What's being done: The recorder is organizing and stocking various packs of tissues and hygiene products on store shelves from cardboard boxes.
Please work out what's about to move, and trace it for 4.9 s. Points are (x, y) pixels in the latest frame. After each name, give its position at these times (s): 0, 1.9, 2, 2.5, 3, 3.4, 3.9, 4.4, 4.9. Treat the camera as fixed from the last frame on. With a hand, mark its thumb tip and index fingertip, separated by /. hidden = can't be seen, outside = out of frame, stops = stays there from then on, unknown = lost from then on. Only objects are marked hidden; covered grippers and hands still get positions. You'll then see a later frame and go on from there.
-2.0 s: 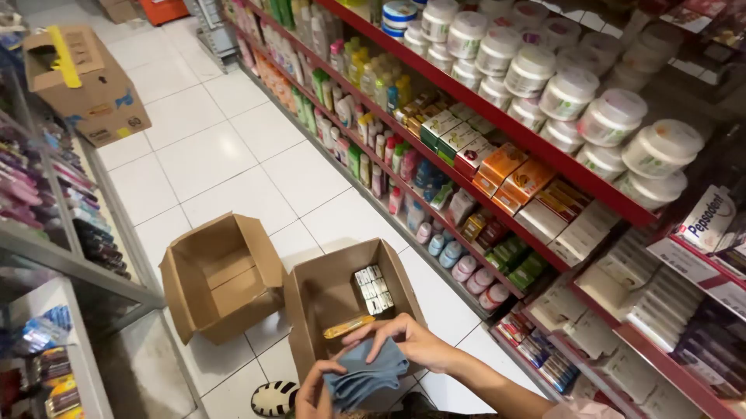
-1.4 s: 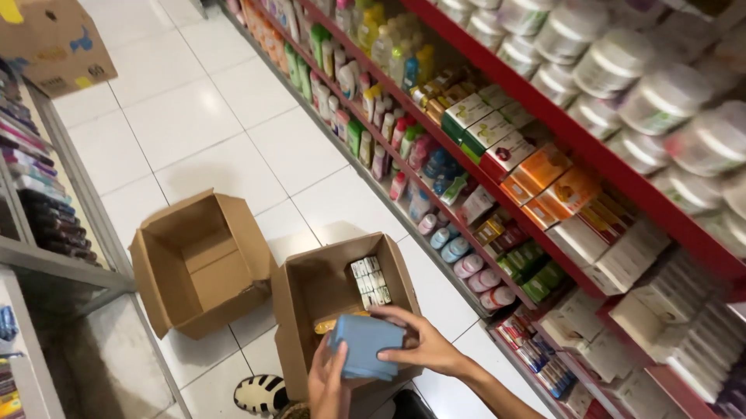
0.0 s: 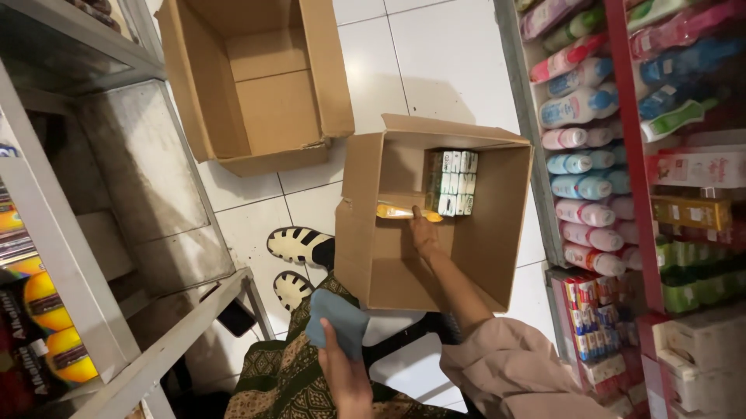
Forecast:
blue cleaning cloth: (337, 322) hidden hidden hidden outside outside outside outside hidden
yellow Paseo baby wipes pack: (406, 213) outside outside outside outside outside outside outside outside
right hand: (419, 230)/(412, 219) outside outside outside outside outside outside outside unknown

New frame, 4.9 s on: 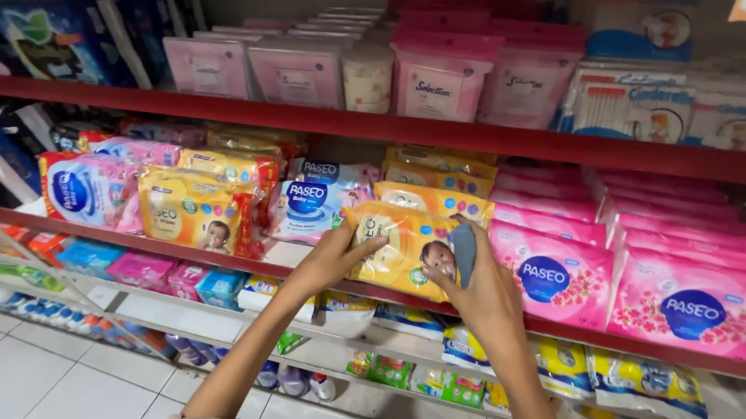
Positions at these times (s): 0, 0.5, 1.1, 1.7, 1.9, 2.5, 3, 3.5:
blue cleaning cloth: (464, 250) (464, 273) (557, 262) (703, 320) outside outside outside outside
yellow Paseo baby wipes pack: (402, 248) (409, 253) (398, 245) (392, 236) (402, 237) stops
left hand: (384, 244)/(367, 233) (388, 243)/(355, 197) (461, 236)/(460, 202) (500, 235)/(485, 200) (658, 302)/(655, 249) outside outside outside/(715, 343)
right hand: (422, 274)/(462, 218) (451, 281)/(473, 232) (533, 268)/(572, 225) (700, 330)/(713, 291) outside outside outside outside

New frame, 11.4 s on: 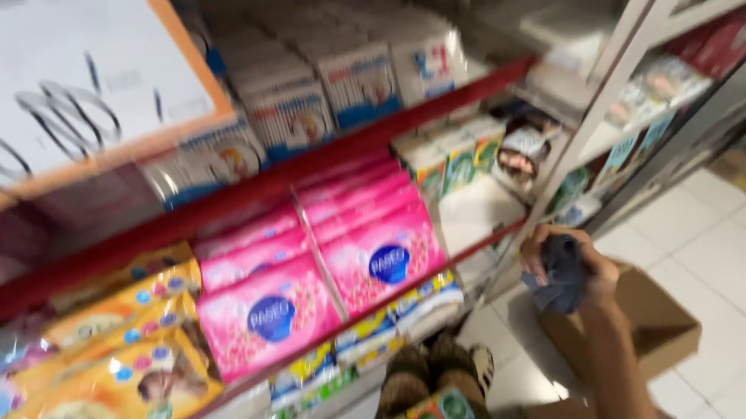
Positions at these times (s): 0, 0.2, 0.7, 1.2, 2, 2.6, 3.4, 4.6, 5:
blue cleaning cloth: (558, 274) (558, 362) outside outside (568, 280) (514, 225) (491, 212) (482, 406) (463, 410)
green tissue multipack with red and yellow circles: (441, 409) hidden hidden hidden hidden hidden hidden outside outside
green tissue multipack with multicolored circles: hidden outside outside (447, 400) (498, 209) (471, 167) (466, 169) (460, 178) (460, 178)
right hand: (601, 248)/(554, 262) (522, 329)/(509, 334) (464, 406)/(462, 386) (496, 414)/(494, 382) (545, 242)/(566, 191) (513, 186)/(518, 136) (475, 172)/(466, 144) (446, 413)/(429, 376) outside/(424, 388)

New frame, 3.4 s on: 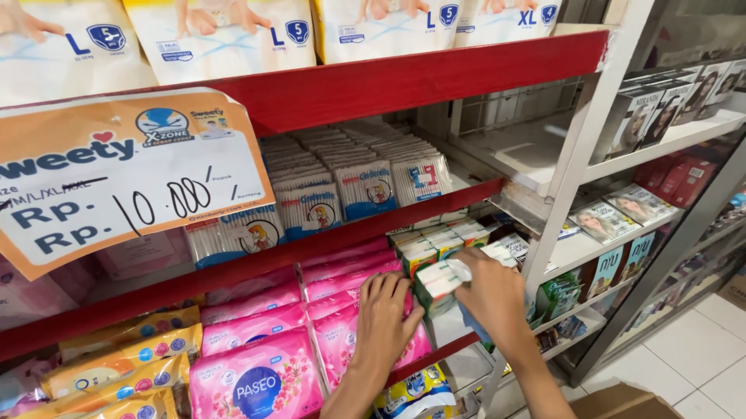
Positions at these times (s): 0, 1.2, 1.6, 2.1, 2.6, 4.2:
blue cleaning cloth: (476, 324) outside outside (567, 395) (534, 346) (496, 333)
green tissue multipack with red and yellow circles: hidden outside outside (489, 346) (475, 318) (465, 281)
left hand: (421, 309)/(407, 282) outside outside (417, 369)/(418, 323) (413, 339)/(422, 310) (448, 307)/(440, 266)
right hand: (462, 285)/(454, 259) outside outside (548, 359)/(540, 313) (514, 317)/(487, 278) (468, 297)/(458, 252)

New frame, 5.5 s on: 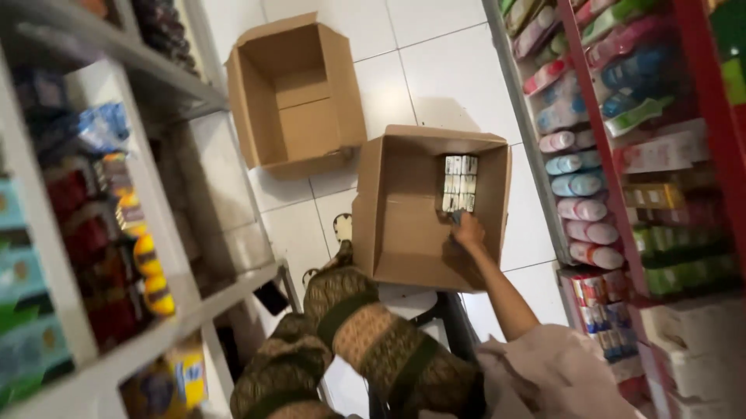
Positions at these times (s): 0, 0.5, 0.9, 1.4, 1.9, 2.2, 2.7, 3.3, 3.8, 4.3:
blue cleaning cloth: (457, 218) (459, 226) (486, 253) outside outside outside outside hidden outside outside
green tissue multipack with red, blue and yellow circles: (451, 185) (468, 194) (443, 208) outside outside outside outside outside outside outside
right hand: (449, 221)/(456, 211) (450, 217)/(472, 219) (465, 236)/(468, 245) outside outside outside outside unknown

